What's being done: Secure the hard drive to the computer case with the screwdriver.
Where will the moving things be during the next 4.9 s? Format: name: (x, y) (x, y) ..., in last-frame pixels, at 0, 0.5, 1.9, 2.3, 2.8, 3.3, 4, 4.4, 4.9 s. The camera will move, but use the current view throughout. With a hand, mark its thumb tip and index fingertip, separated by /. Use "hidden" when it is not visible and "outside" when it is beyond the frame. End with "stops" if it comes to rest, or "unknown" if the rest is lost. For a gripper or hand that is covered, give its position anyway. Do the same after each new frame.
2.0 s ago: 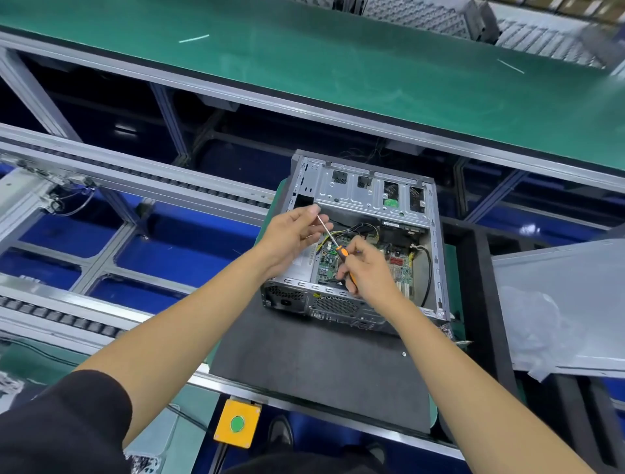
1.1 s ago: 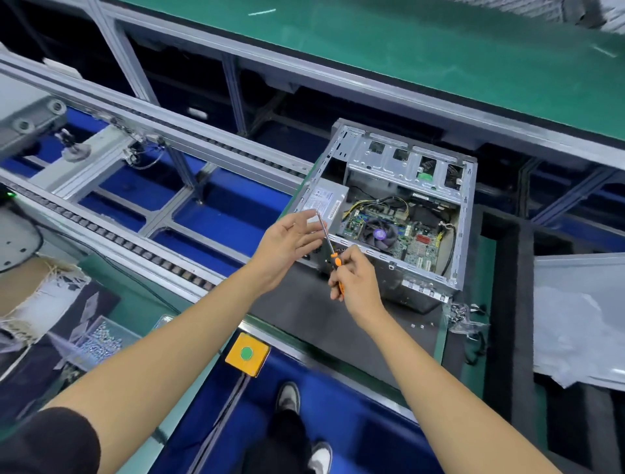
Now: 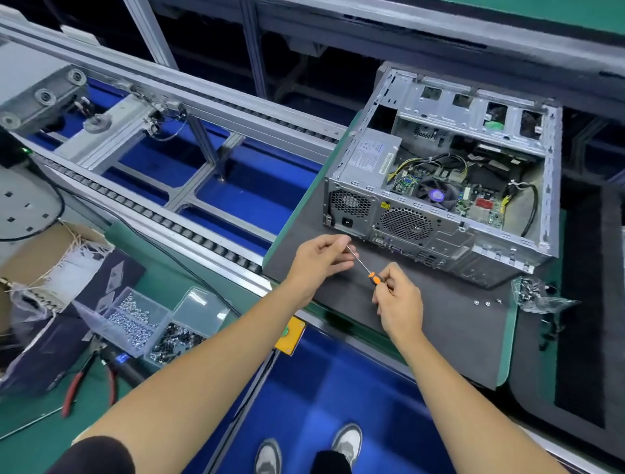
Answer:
orange and black screwdriver: (374, 279) (381, 274) (377, 264) (374, 258) (371, 259) (362, 255) stops
small silver screw: (347, 245) (357, 234) (372, 211) (370, 204) stops
left hand: (345, 240)/(350, 245) (381, 159)/(382, 125) (405, 148)/(388, 139) (402, 161)/(405, 147) (358, 209)/(393, 178) (363, 215)/(391, 175) (370, 214)/(391, 174) stops
right hand: (380, 288)/(377, 286) (387, 289)/(382, 282) (375, 279)/(376, 283) (370, 272)/(372, 277) (365, 272)/(369, 277) (356, 270)/(356, 272) (350, 268)/(351, 270) stops

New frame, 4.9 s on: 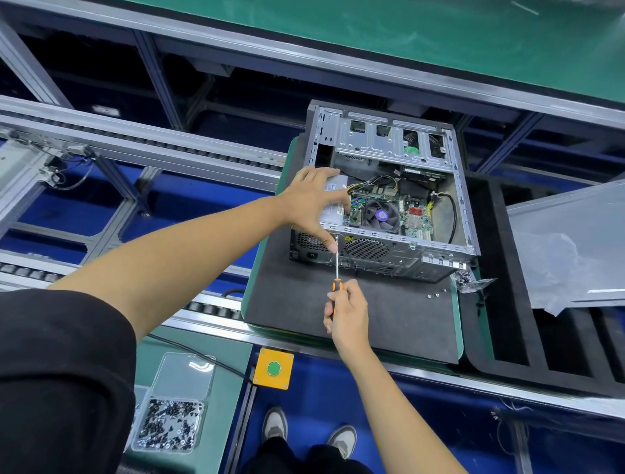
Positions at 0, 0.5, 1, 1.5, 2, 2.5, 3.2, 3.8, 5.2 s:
left hand: (339, 248)/(345, 208) (339, 248)/(345, 208) (340, 246)/(345, 208) (339, 245)/(345, 208) (339, 237)/(345, 211) (339, 236)/(346, 211) (337, 229)/(346, 212) (339, 216)/(345, 212) (351, 195)/(336, 176)
right hand: (334, 298)/(335, 300) (335, 297)/(336, 300) (335, 292)/(336, 298) (339, 293)/(334, 299) (342, 290)/(337, 297) (344, 291)/(336, 298) (334, 289)/(330, 296) (331, 287)/(325, 290) (332, 285)/(337, 292)

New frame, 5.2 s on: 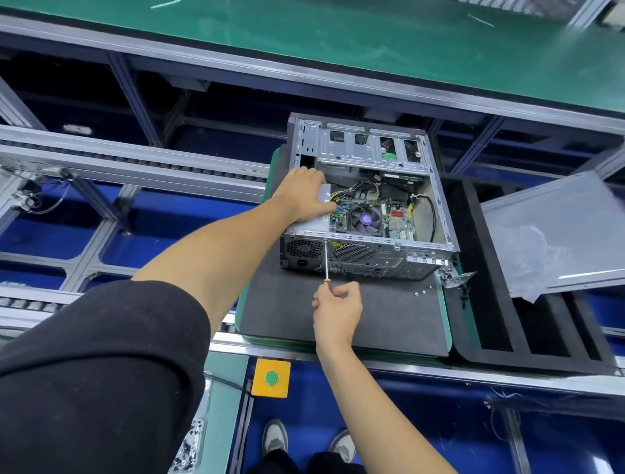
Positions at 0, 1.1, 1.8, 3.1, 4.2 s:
right hand: (324, 290)/(330, 297) (329, 297)/(320, 300) (318, 302)/(328, 303) (313, 293)/(318, 294) (323, 295)/(335, 300)

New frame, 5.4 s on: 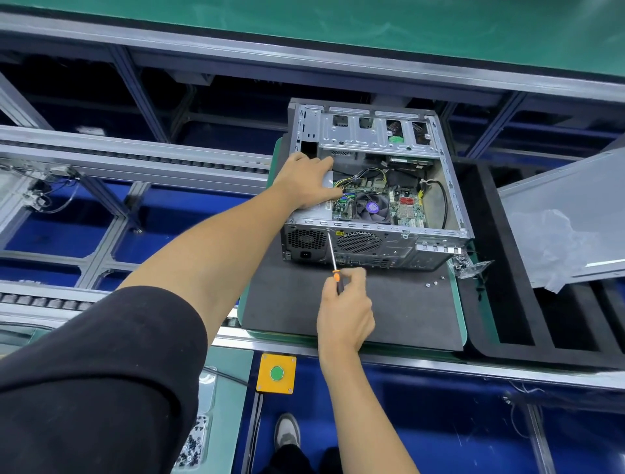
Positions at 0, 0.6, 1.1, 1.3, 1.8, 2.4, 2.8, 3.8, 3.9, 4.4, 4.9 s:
orange and black screwdriver: (337, 277) (331, 274) (321, 275) (332, 275) (323, 274) (325, 272) (327, 276) (463, 327) (466, 327) (445, 321) (351, 307)
small silver screw: (428, 284) (428, 284) (428, 284) (428, 284) (428, 284) (428, 284) (428, 284) (440, 285) (441, 284) (415, 286) (334, 274)
left hand: (341, 190)/(322, 176) (341, 189)/(322, 176) (341, 189)/(322, 175) (340, 188)/(322, 175) (341, 189)/(322, 176) (340, 190)/(321, 178) (341, 184)/(326, 174) (437, 286)/(429, 279) (435, 283)/(431, 281) (405, 280)/(404, 282) (327, 263)/(334, 270)
right hand: (335, 277)/(344, 282) (334, 282)/(330, 288) (311, 281)/(315, 284) (327, 279)/(331, 271) (314, 276)/(317, 283) (316, 287)/(328, 289) (315, 290)/(326, 290) (460, 335)/(471, 337) (462, 336)/(472, 336) (443, 330)/(454, 328) (352, 319)/(357, 321)

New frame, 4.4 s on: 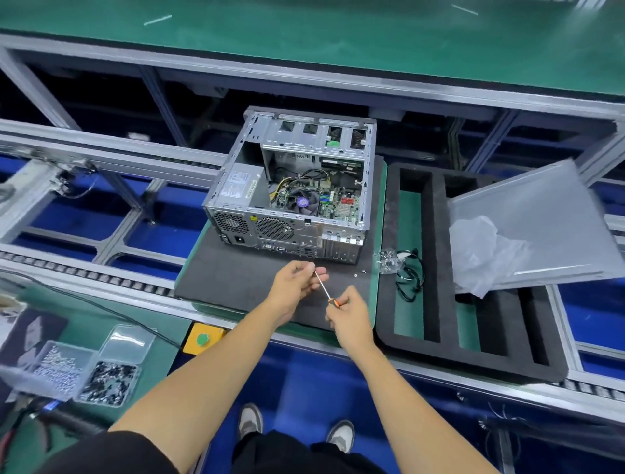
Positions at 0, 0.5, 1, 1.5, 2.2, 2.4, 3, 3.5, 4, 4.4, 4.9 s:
orange and black screwdriver: (334, 303) (246, 280) (211, 252) (212, 247) (207, 250) stops
small silver screw: (314, 271) (236, 251) (206, 223) (212, 215) (207, 212) stops
left hand: (311, 266)/(314, 269) (237, 243)/(245, 250) (211, 218)/(220, 225) (215, 214)/(226, 222) (211, 219)/(221, 219) (213, 220)/(220, 220) (216, 223)/(193, 216) (210, 226)/(194, 215) (211, 227)/(193, 217) (212, 224)/(199, 219) (217, 226)/(195, 216)
right hand: (332, 312)/(339, 309) (246, 290)/(249, 292) (209, 263)/(211, 264) (213, 257)/(213, 260) (204, 255)/(200, 256) (202, 252)/(204, 256) (200, 256)/(197, 260) (209, 254)/(194, 260) (207, 252)/(202, 258) (202, 249)/(200, 257) (201, 253)/(199, 257)

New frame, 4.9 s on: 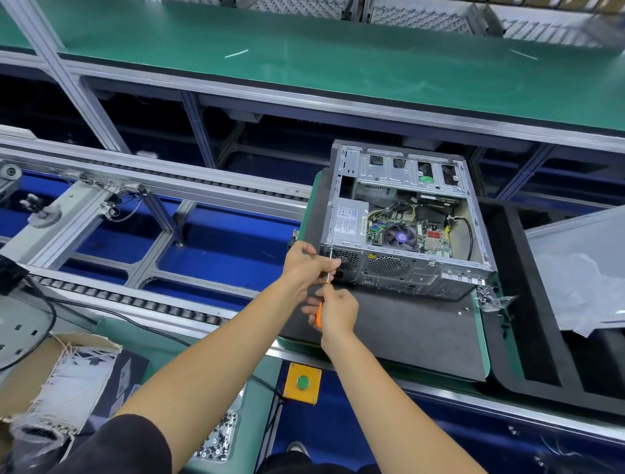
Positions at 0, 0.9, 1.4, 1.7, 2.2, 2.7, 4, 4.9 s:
left hand: (338, 264)/(313, 253) (331, 259)/(316, 253) (335, 261)/(311, 248) (334, 261)/(317, 251) (334, 263)/(321, 255) (335, 261)/(318, 253) (332, 272)/(344, 273) (326, 272)/(319, 280)
right hand: (322, 292)/(319, 296) (322, 287)/(315, 293) (317, 295)/(313, 298) (325, 287)/(312, 295) (322, 294)/(318, 298) (318, 292)/(317, 296) (330, 295)/(339, 303) (341, 223)/(344, 201)

